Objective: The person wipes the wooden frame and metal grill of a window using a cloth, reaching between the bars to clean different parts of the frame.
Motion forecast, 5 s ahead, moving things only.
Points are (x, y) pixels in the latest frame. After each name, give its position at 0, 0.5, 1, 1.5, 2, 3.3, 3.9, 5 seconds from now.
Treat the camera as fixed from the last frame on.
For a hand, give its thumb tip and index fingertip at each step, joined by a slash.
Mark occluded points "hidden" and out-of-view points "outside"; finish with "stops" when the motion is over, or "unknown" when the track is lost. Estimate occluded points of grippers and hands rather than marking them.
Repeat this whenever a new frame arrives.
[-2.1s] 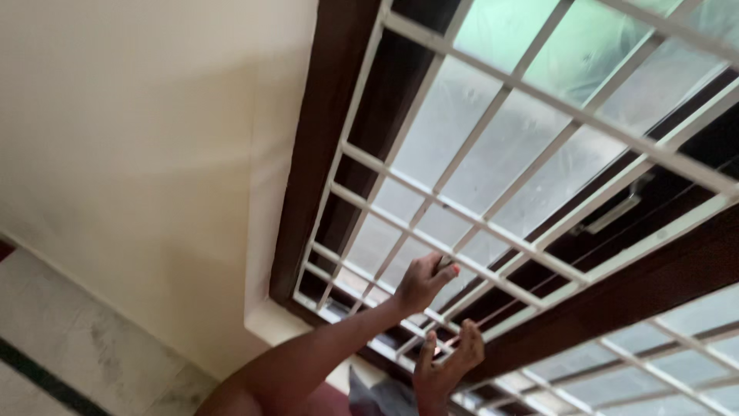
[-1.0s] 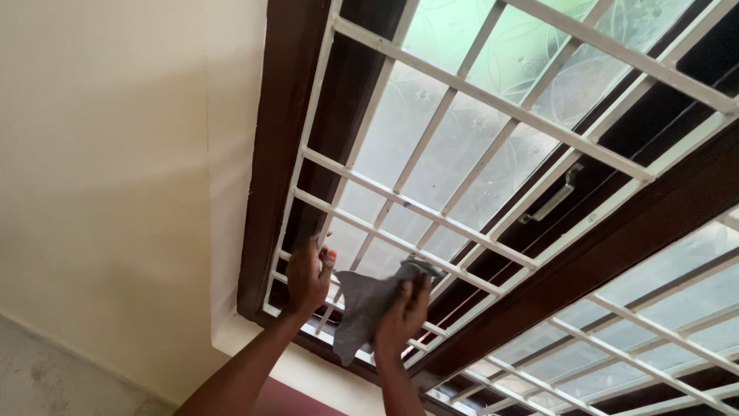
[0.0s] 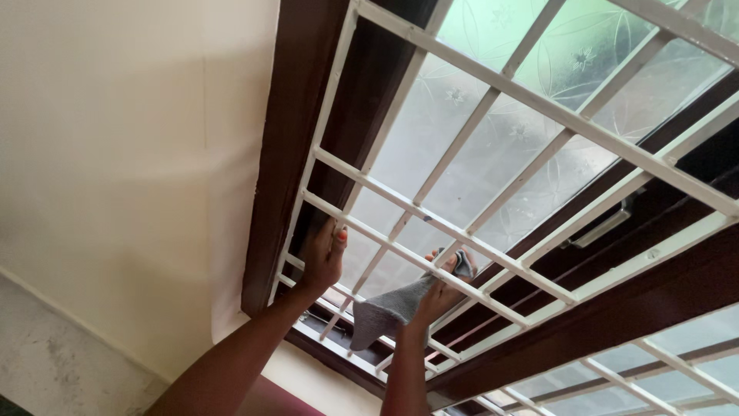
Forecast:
grey cloth: (398, 304) (383, 308) (383, 306) (345, 291) (375, 312) (432, 352) (391, 290) (385, 319)
left hand: (341, 234)/(345, 234) (343, 230)/(350, 231) (338, 230)/(335, 249) (339, 226)/(336, 245) (332, 231)/(333, 249) (333, 234)/(338, 250) (332, 232)/(335, 247) (328, 224)/(335, 247)
right hand: (452, 265)/(455, 256) (419, 287)/(422, 286) (406, 284)/(416, 274) (324, 304)/(316, 284) (369, 338)/(369, 320) (410, 350)/(432, 332) (410, 280)/(408, 277) (376, 333)/(376, 325)

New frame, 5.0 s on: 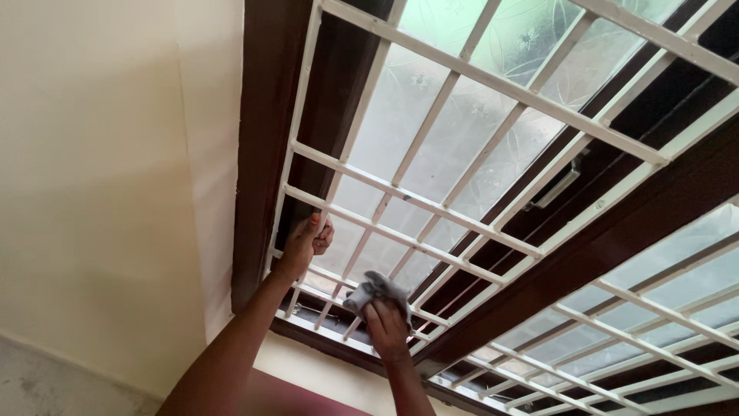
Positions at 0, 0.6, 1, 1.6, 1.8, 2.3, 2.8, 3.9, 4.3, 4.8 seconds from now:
grey cloth: (376, 296) (486, 303) (449, 320) (438, 270) (418, 290) (401, 327) (386, 275) (341, 260) (347, 273) (304, 248)
left hand: (312, 215)/(320, 236) (314, 220)/(319, 240) (315, 223)/(320, 243) (314, 224)/(320, 242) (314, 225)/(319, 244) (315, 224)/(319, 243) (311, 225)/(316, 245) (284, 225)/(275, 203) (288, 215)/(280, 188) (284, 234)/(281, 199)
right hand: (370, 310)/(368, 302) (462, 317)/(464, 304) (429, 334)/(440, 308) (443, 281)/(447, 269) (423, 293)/(421, 288) (383, 327)/(389, 320) (390, 269)/(387, 260) (346, 249)/(342, 246) (333, 276)/(341, 258) (310, 255)/(327, 230)

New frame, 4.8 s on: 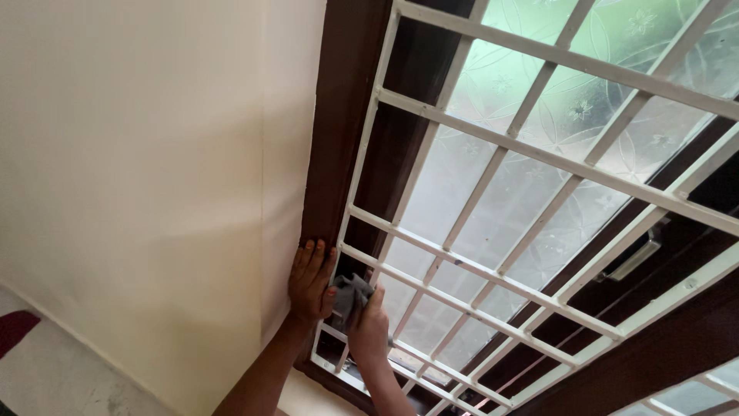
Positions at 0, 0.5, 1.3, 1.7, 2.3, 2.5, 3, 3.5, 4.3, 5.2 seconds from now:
grey cloth: (350, 298) (349, 277) (391, 343) (408, 326) (402, 319) (403, 331) (361, 318) (358, 317) (454, 349) (428, 354)
left hand: (332, 285)/(332, 249) (326, 291)/(326, 252) (364, 306)/(358, 269) (365, 319)/(353, 283) (360, 326)/(348, 297) (365, 347)/(358, 316) (351, 343)/(352, 322) (351, 338)/(346, 318) (354, 339)/(362, 334) (352, 338)/(363, 333)
right hand: (356, 306)/(374, 281) (340, 286)/(343, 276) (390, 364)/(377, 338) (402, 325)/(423, 306) (392, 325)/(406, 306) (385, 346)/(383, 318) (343, 333)/(338, 325) (326, 328)/(324, 316) (465, 347)/(471, 367) (453, 318)/(450, 314)

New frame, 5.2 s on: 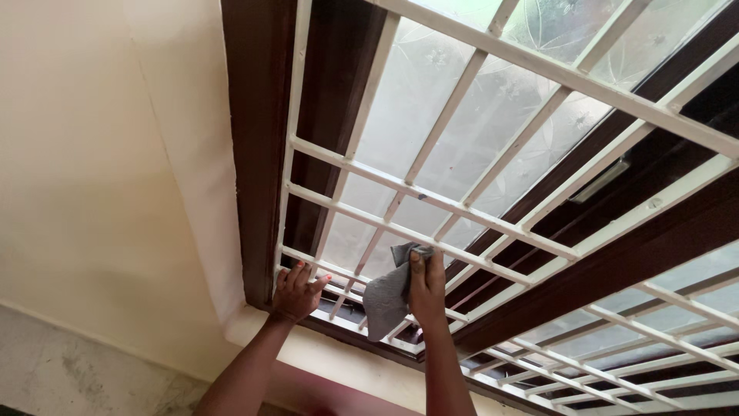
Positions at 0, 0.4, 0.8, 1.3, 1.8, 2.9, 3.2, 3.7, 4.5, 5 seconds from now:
grey cloth: (393, 291) (386, 297) (331, 280) (355, 280) (469, 302) (433, 295) (404, 297) (377, 289) (484, 314) (392, 319)
left hand: (319, 280)/(329, 275) (318, 281)/(328, 276) (325, 285)/(321, 271) (321, 283)/(328, 277) (319, 281)/(326, 277) (313, 282)/(322, 269) (316, 281)/(325, 272) (320, 280)/(330, 272) (313, 290)/(326, 268) (269, 412)/(278, 372)
right hand: (416, 255)/(414, 251) (390, 299)/(409, 276) (328, 295)/(317, 287) (363, 301)/(357, 288) (484, 307)/(500, 292) (427, 291)/(440, 288) (408, 313)/(416, 294) (372, 293)/(373, 279) (480, 320)/(484, 311) (424, 305)/(427, 293)

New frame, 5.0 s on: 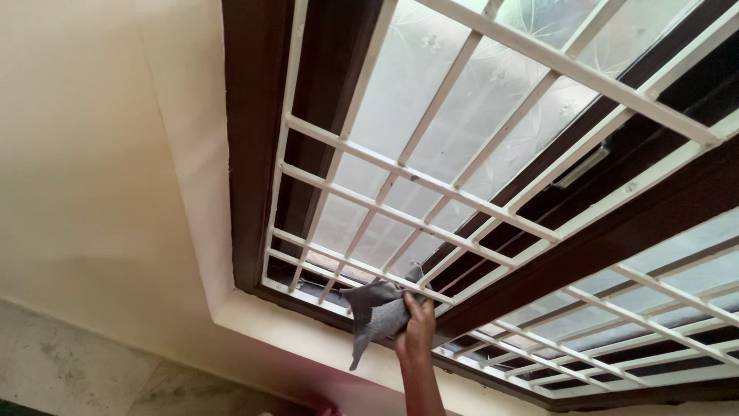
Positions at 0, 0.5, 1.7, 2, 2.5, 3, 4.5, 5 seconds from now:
grey cloth: (379, 312) (411, 348) (261, 341) (280, 268) (271, 278) (269, 277) (280, 282) (288, 276)
left hand: (255, 407)/(264, 367) (261, 408)/(263, 379) (246, 309)/(260, 325) (296, 293)/(304, 280) (316, 254)/(309, 247) (301, 282)/(298, 266) (270, 273)/(268, 269) (282, 286)/(276, 259)
right hand: (410, 297)/(413, 286) (422, 346)/(424, 307) (397, 301)/(413, 285) (389, 294)/(407, 283) (393, 296)/(415, 280) (392, 300)/(419, 282) (390, 302)/(407, 300) (391, 301)/(406, 298)

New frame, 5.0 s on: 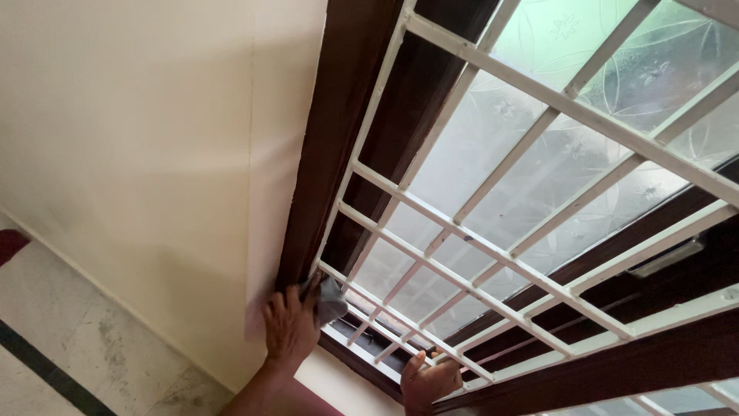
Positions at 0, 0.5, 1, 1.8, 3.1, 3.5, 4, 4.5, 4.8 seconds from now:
grey cloth: (324, 300) (323, 298) (314, 302) (310, 289) (411, 337) (392, 328) (409, 348) (413, 336) (414, 350)
left hand: (317, 309)/(316, 280) (318, 294)/(311, 288) (347, 313)/(347, 301) (337, 302)/(330, 308) (400, 365)/(411, 357) (406, 360)/(408, 331) (412, 325)/(410, 312) (410, 339)/(408, 325) (407, 339)/(407, 328)

